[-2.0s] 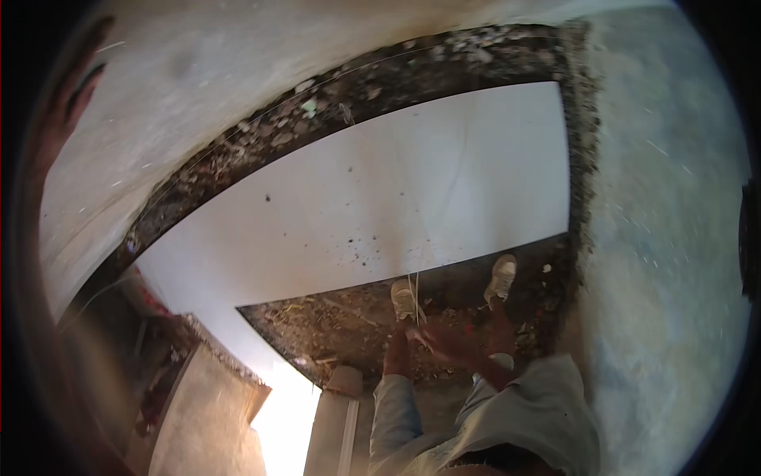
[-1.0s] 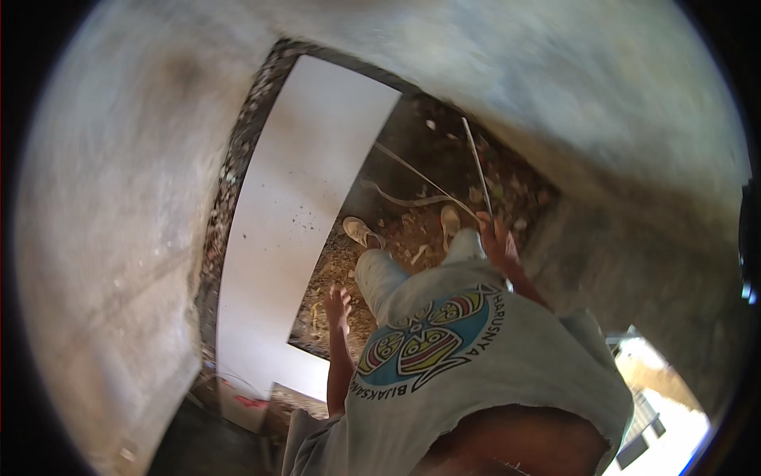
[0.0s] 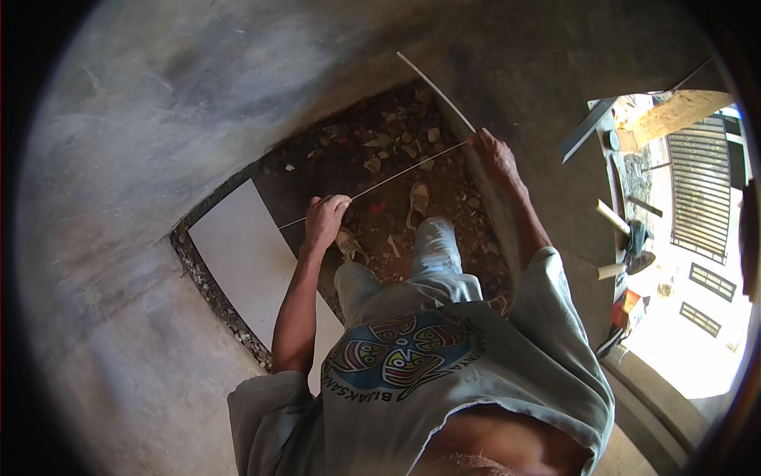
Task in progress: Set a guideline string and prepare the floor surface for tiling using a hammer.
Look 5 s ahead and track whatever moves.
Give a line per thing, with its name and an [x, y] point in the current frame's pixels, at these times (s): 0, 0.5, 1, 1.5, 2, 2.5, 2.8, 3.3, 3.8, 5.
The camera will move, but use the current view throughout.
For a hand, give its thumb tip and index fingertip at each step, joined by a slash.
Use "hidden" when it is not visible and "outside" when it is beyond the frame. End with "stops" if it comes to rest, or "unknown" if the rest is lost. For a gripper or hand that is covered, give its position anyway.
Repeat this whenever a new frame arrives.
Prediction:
thin metal stake: [444, 98] [438, 93] [455, 108] [436, 121] [438, 120] [440, 119] [435, 124] [389, 110] [431, 111] [441, 103]
white guideline string: [375, 187] [405, 151] [368, 166] [363, 166] [362, 167] [363, 165] [367, 157] [365, 153] [347, 174] hidden
left hand: [347, 204]/[347, 200] [389, 160]/[387, 160] [402, 155]/[403, 153] [404, 148]/[404, 149] [409, 147]/[408, 147] [411, 143]/[409, 143] [405, 120]/[406, 117] [402, 113]/[406, 117] [432, 122]/[434, 123] [444, 110]/[446, 109]
right hand: [471, 141]/[474, 141] [462, 127]/[466, 126] [459, 131]/[466, 134] [444, 132]/[450, 131] [443, 132]/[448, 132] [444, 129]/[449, 128] [436, 127]/[436, 124] [443, 135]/[440, 124] [447, 137]/[444, 127] [435, 257]/[443, 254]

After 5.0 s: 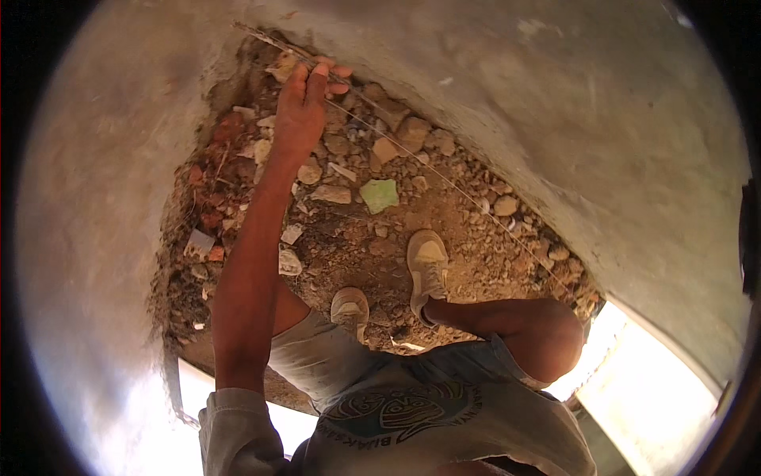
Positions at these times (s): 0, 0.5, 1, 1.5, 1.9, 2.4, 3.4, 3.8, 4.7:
thin metal stake: [304, 57] [368, 87] [371, 102] hidden hidden hidden [333, 77] [371, 79] [397, 93]
white guideline string: hidden hidden [251, 350] [240, 285] [237, 246] hidden hidden hidden hidden
claw hammer with wooden handle: hidden hidden hidden [532, 363] [532, 363] [532, 363] [497, 363] [510, 343] [566, 228]
left hand: [322, 70]/[332, 63] [371, 102]/[369, 95] [371, 108]/[374, 101] [331, 86]/[336, 83] [331, 76]/[340, 68] [323, 64]/[321, 53] [343, 85]/[340, 87] [383, 88]/[366, 83] [397, 105]/[382, 101]
right hand: [475, 317]/[485, 298] [429, 320]/[441, 305] [420, 335]/[432, 323] [412, 316]/[424, 306] [443, 326]/[453, 319] [494, 359]/[501, 358] [463, 365]/[463, 362] [476, 390]/[477, 384] [553, 288]/[563, 271]

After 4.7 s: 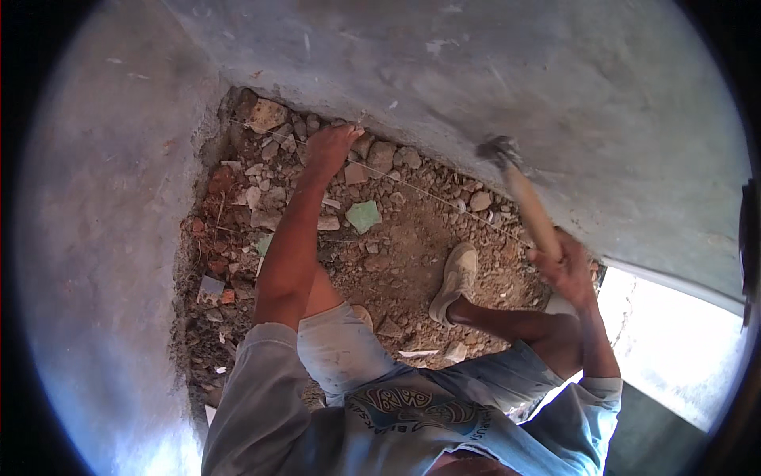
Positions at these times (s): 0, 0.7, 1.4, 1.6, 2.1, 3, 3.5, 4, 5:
claw hammer with wooden handle: [527, 200] [421, 157] [410, 151] [418, 147] [408, 151] [402, 153] [422, 146] [451, 107] [466, 122]
right hand: [529, 254]/[537, 239] [422, 202]/[443, 172] [409, 198]/[431, 171] [414, 198]/[435, 166] [412, 191]/[435, 159] [408, 202]/[429, 164] [427, 190]/[446, 162] [429, 197]/[451, 153] [440, 185]/[468, 152]

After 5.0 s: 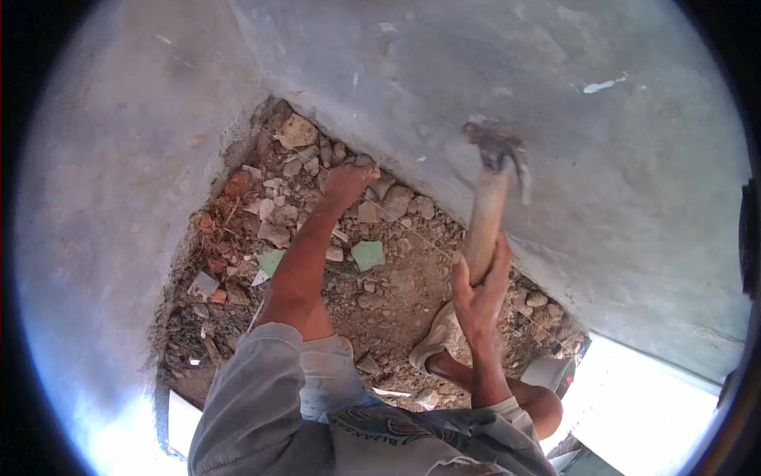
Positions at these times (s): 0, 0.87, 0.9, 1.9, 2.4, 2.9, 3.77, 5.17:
claw hammer with wooden handle: [489, 205] [435, 200] [456, 191] [587, 253] [486, 224] [418, 206] [417, 203] [407, 206]
right hand: [449, 258]/[483, 229] [426, 242]/[460, 211] [436, 244]/[471, 212] [442, 240]/[487, 211] [435, 244]/[456, 225] [427, 241]/[445, 221] [416, 237]/[443, 217] [414, 229]/[440, 206]

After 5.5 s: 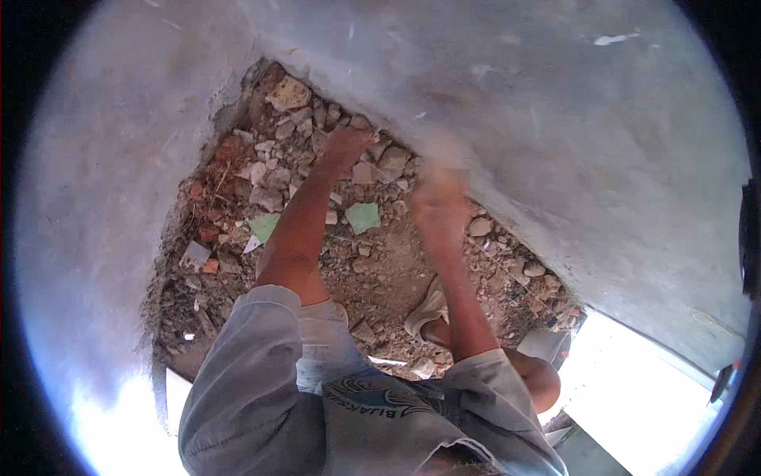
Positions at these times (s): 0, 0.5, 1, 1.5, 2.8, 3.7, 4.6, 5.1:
claw hammer with wooden handle: [444, 152] [407, 170] [413, 159] [450, 133] [440, 226] [394, 269] [401, 168] [415, 168]
left hand: [377, 142]/[368, 137] [370, 137]/[367, 127] [368, 127]/[366, 123] [368, 134]/[365, 136] [367, 133]/[366, 132] [369, 145]/[363, 132] [365, 141]/[368, 132] [363, 141]/[369, 129]
right hand: [424, 183]/[447, 162] [404, 187]/[431, 169] [418, 195]/[436, 185] [425, 188]/[446, 178] [419, 244]/[438, 226] [388, 303]/[403, 279] [398, 192]/[416, 189] [411, 187]/[429, 186]

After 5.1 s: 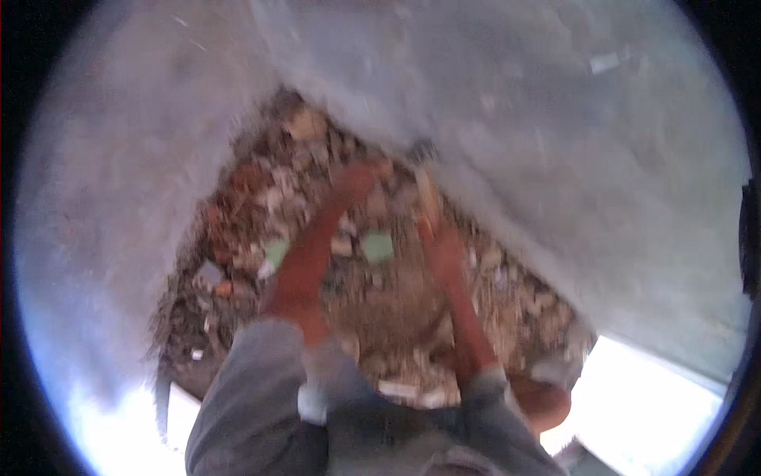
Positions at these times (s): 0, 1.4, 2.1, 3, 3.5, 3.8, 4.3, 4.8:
thin metal stake: [386, 168] [389, 160] [395, 161] [367, 122] [338, 191] [348, 235] [381, 167] [391, 160]
white guideline string: hidden hidden [244, 350] [237, 339] [313, 260] [371, 204] [251, 342] [275, 292]
claw hammer with wooden handle: [428, 193] [430, 194] [549, 218] [392, 315] stops
left hand: [376, 169]/[381, 157] [389, 130]/[383, 127] [390, 169]/[387, 167] [374, 131]/[375, 120] [369, 116]/[376, 113] [349, 140]/[352, 135] [330, 212]/[332, 218] [353, 176]/[349, 174]
right hand: [424, 212]/[441, 212] [433, 207]/[457, 198] [468, 211]/[474, 192] [404, 305]/[408, 283] [339, 191]/[330, 184] [381, 176]/[379, 175] [375, 171]/[374, 174] [391, 169]/[386, 162]

